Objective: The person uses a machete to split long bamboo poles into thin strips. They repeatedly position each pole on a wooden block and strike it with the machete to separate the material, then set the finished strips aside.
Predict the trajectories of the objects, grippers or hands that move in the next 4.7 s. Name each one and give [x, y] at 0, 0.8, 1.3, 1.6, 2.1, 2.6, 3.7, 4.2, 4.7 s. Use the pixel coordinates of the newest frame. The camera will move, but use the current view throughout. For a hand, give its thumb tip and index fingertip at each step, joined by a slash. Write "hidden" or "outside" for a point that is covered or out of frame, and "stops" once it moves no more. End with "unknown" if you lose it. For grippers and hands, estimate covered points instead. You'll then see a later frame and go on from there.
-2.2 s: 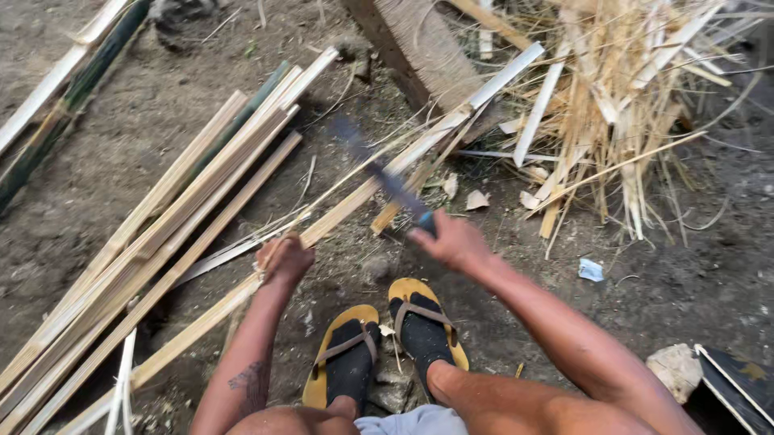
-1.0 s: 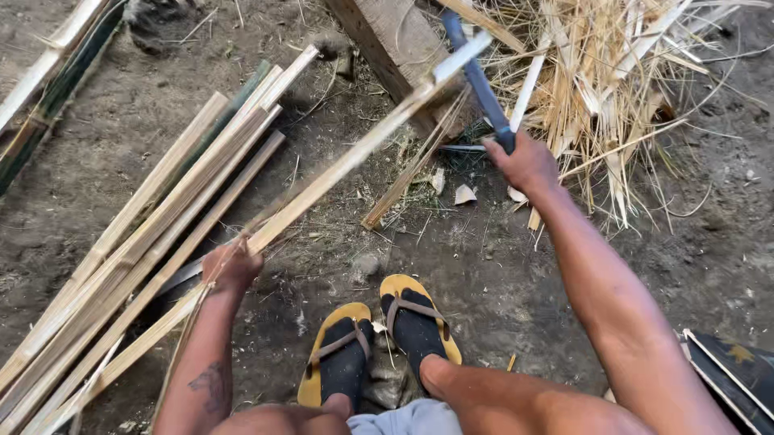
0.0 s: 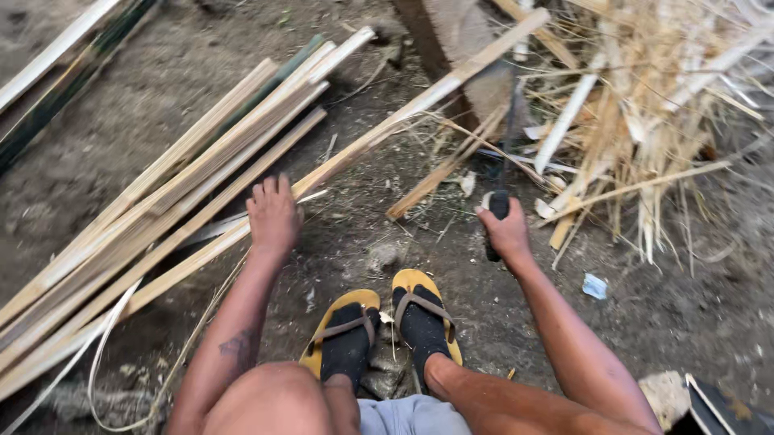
machete with dark handle: [505, 169] [561, 170] [598, 125] [513, 167] [557, 166] [553, 173] [473, 162] [514, 169] [566, 169]
long pale bamboo slat: [296, 193] [485, 125] stops
short tan bamboo offcut: [445, 167] [445, 167] [465, 154] [421, 185] [611, 49] [556, 86] stops
long thin bamboo shaving: [232, 278] [343, 248] [287, 230] [299, 224] [363, 170] [453, 173] [600, 128] stops
thin whitish bamboo offcut: [224, 226] [224, 226] [224, 226] [224, 226] [224, 226] [224, 226] [269, 204] [415, 189] hidden
left hand: [302, 207]/[287, 187] [503, 155]/[482, 119] [464, 159]/[457, 159] [465, 175]/[448, 158] [607, 86]/[586, 68] [411, 185]/[419, 168] [304, 226]/[300, 189] [433, 158]/[431, 153] [555, 123]/[530, 113]
right hand: [479, 212]/[494, 210] [520, 213]/[524, 219] [531, 211]/[530, 205] [502, 209]/[494, 219] [528, 207]/[515, 214] [528, 206]/[516, 211] [471, 216]/[471, 224] [494, 225]/[489, 231] [538, 215]/[527, 221]

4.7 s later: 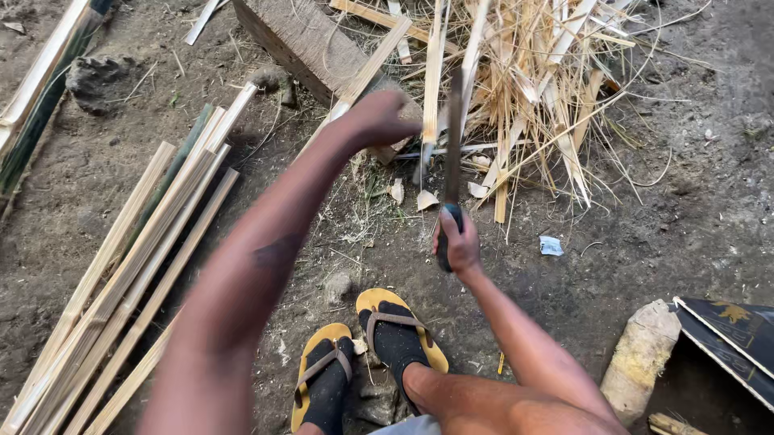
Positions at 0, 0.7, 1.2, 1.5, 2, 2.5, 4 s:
machete with dark handle: [451, 163] [365, 162] [355, 186] [354, 177] [343, 182] [329, 185] [361, 117]
long pale bamboo slat: [324, 124] [202, 283] [238, 248] [229, 257] [309, 148] [319, 160] [298, 194]
left hand: [417, 129]/[397, 127] [179, 333]/[173, 325] [221, 268]/[199, 231] [189, 302]/[187, 301] [223, 293]/[200, 268] [272, 245]/[265, 255] [217, 319]/[212, 327]
right hand: [443, 212]/[440, 220] [385, 219]/[392, 224] [368, 227]/[375, 228] [368, 226]/[375, 229] [369, 241]/[386, 223] [356, 225]/[382, 219] [389, 168]/[415, 158]

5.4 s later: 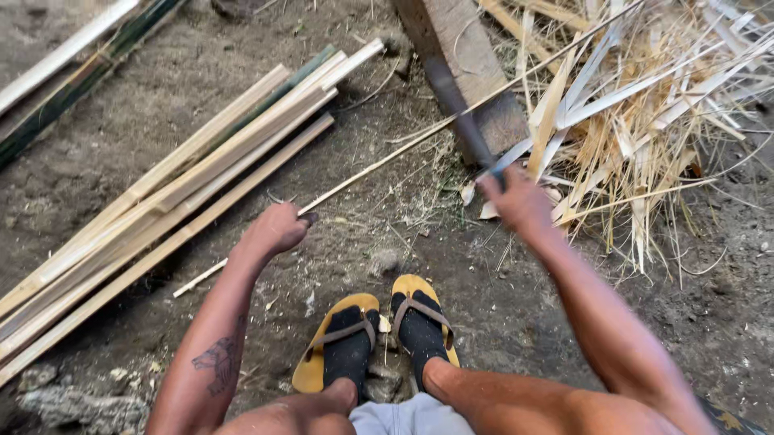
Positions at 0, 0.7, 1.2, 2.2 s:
machete with dark handle: [466, 127] [371, 196] [379, 192] [450, 147]
long pale bamboo slat: [409, 146] [422, 139] [405, 147] [435, 138]
left hand: [307, 218]/[293, 222] [322, 205]/[314, 209] [304, 218]/[291, 224] [342, 215]/[329, 210]
right hand: [478, 176]/[498, 177] [407, 242]/[432, 238] [439, 234]/[457, 226] [481, 210]/[499, 199]

